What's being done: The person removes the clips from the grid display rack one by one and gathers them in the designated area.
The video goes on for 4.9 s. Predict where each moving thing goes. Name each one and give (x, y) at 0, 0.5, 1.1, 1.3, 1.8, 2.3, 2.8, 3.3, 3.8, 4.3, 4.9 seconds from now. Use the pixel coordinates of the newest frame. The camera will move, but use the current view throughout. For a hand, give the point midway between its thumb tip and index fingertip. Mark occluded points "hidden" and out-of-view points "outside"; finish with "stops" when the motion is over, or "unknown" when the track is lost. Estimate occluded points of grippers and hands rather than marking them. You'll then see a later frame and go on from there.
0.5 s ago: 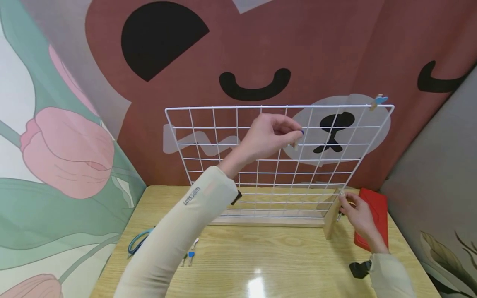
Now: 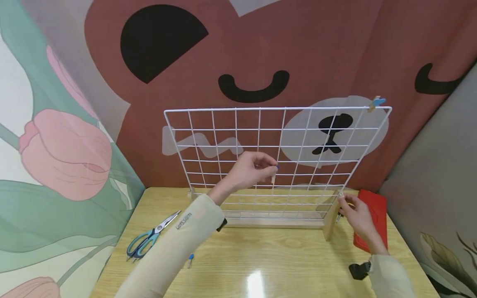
dark blue heart wooden clip: (274, 173) (253, 192) (233, 213) (230, 218) (211, 230) (179, 245) (175, 257) stops
left hand: (279, 169) (258, 190) (237, 210) (232, 216) (213, 228) (180, 242) (176, 255) (177, 256) (177, 256) (176, 241) (213, 205)

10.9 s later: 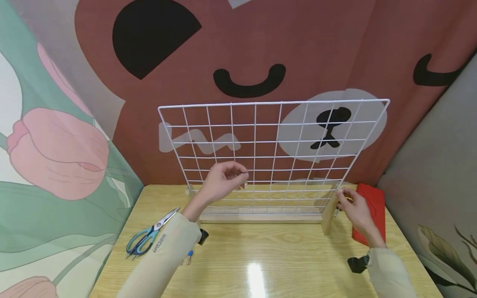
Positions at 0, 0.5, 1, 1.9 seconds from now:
light blue heart wooden clip: (244, 180) (216, 211) (193, 228) (168, 255)
left hand: (250, 176) (222, 205) (195, 224) (168, 252)

